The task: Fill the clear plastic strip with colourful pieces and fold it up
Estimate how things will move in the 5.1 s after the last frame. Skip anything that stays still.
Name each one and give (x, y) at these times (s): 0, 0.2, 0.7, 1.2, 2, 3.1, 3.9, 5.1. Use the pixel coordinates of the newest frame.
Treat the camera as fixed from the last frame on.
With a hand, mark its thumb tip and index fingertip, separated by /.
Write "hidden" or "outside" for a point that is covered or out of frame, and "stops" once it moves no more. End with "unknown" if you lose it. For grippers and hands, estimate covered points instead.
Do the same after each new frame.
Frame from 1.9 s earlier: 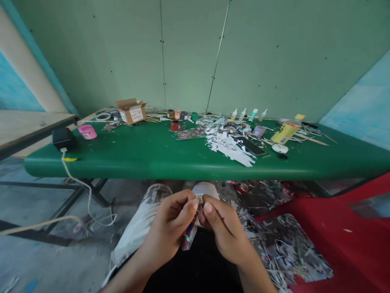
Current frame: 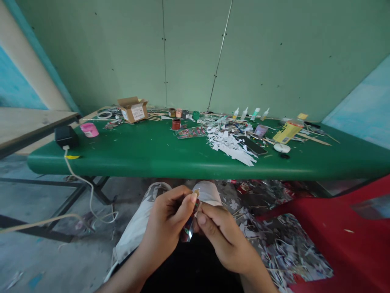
clear plastic strip with colourful pieces: (191, 218) (191, 214) (182, 194) (192, 209) (192, 214) stops
left hand: (196, 191)/(192, 214) (195, 190)/(190, 210) (185, 177)/(184, 193) (193, 187)/(188, 207) (197, 191)/(192, 212) stops
right hand: (196, 215)/(197, 235) (195, 216)/(197, 235) (187, 221)/(192, 238) (203, 194)/(199, 209) (203, 195)/(205, 216) (207, 193)/(206, 212) (202, 198)/(206, 218) (200, 203)/(206, 228)

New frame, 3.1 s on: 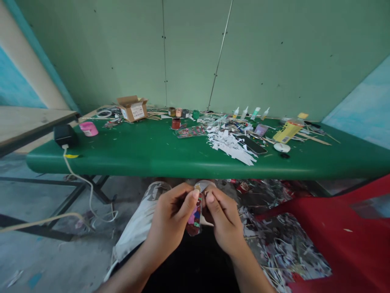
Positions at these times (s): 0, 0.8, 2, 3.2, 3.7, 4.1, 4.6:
clear plastic strip with colourful pieces: (195, 212) (194, 214) (193, 212) (190, 203) (191, 204) (190, 203) (179, 193)
left hand: (197, 190)/(195, 208) (196, 191)/(193, 212) (195, 190)/(193, 210) (190, 185)/(191, 199) (192, 185)/(192, 199) (192, 185)/(192, 199) (181, 175)/(181, 190)
right hand: (207, 193)/(206, 212) (202, 198)/(206, 217) (201, 203)/(206, 227) (202, 193)/(203, 214) (197, 202)/(200, 224) (194, 208)/(198, 229) (192, 204)/(195, 225)

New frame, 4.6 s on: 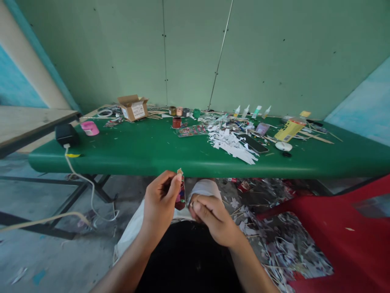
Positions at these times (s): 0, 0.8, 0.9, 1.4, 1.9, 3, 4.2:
clear plastic strip with colourful pieces: (180, 191) (184, 195) (185, 195) (181, 191) (180, 186) (172, 180) (170, 177)
thin red and black craft knife: hidden hidden hidden hidden (232, 160) (210, 145) (210, 145)
left hand: (182, 174)/(182, 189) (184, 178)/(184, 194) (184, 180)/(186, 194) (182, 176)/(183, 191) (180, 171)/(180, 183) (170, 170)/(171, 168) (170, 165)/(170, 176)
right hand: (193, 203)/(196, 224) (191, 202)/(193, 223) (191, 204)/(193, 224) (187, 216)/(193, 237) (224, 163)/(223, 171) unknown

